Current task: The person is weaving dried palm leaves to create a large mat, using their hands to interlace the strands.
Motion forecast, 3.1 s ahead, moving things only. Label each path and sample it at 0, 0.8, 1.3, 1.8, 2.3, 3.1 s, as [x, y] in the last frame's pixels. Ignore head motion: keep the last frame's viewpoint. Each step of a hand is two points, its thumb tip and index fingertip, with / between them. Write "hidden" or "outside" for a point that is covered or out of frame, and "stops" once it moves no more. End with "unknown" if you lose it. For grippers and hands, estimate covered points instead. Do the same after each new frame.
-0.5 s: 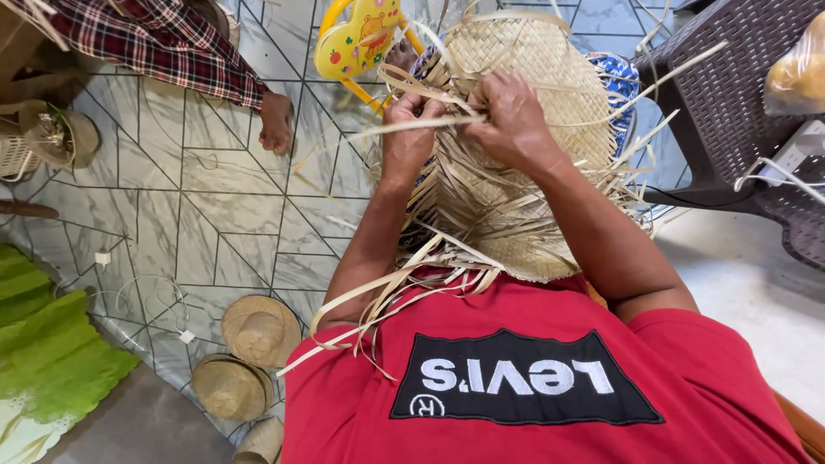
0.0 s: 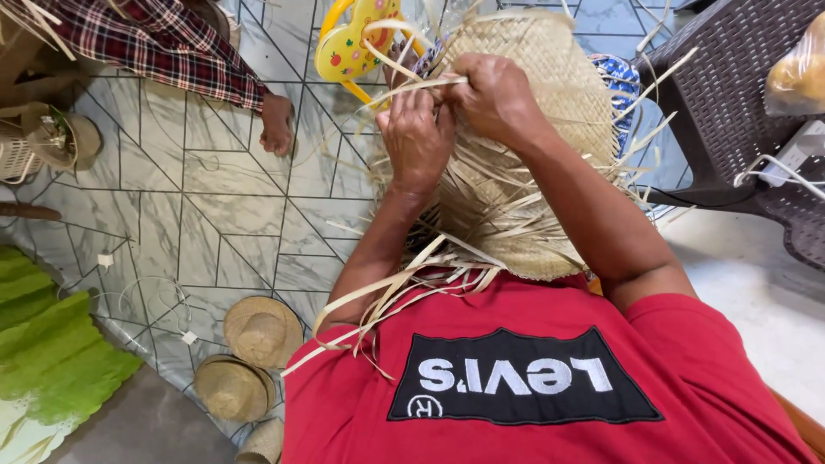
woven palm leaf mat: [516, 155] [507, 152] [504, 150] [505, 148] [503, 148] [486, 152]
dried palm leaf strand: [423, 85] [431, 83] [448, 77] [417, 75] [347, 40] [390, 64]
left hand: [448, 106]/[434, 104] [459, 102]/[433, 98] [450, 83]/[430, 105] [438, 79]/[431, 85] outside/[260, 10] [449, 87]/[432, 107]
right hand: [451, 87]/[453, 99] [473, 108]/[491, 101] [500, 78]/[537, 11] [454, 124]/[455, 91] [465, 126]/[462, 91] [467, 101]/[453, 85]

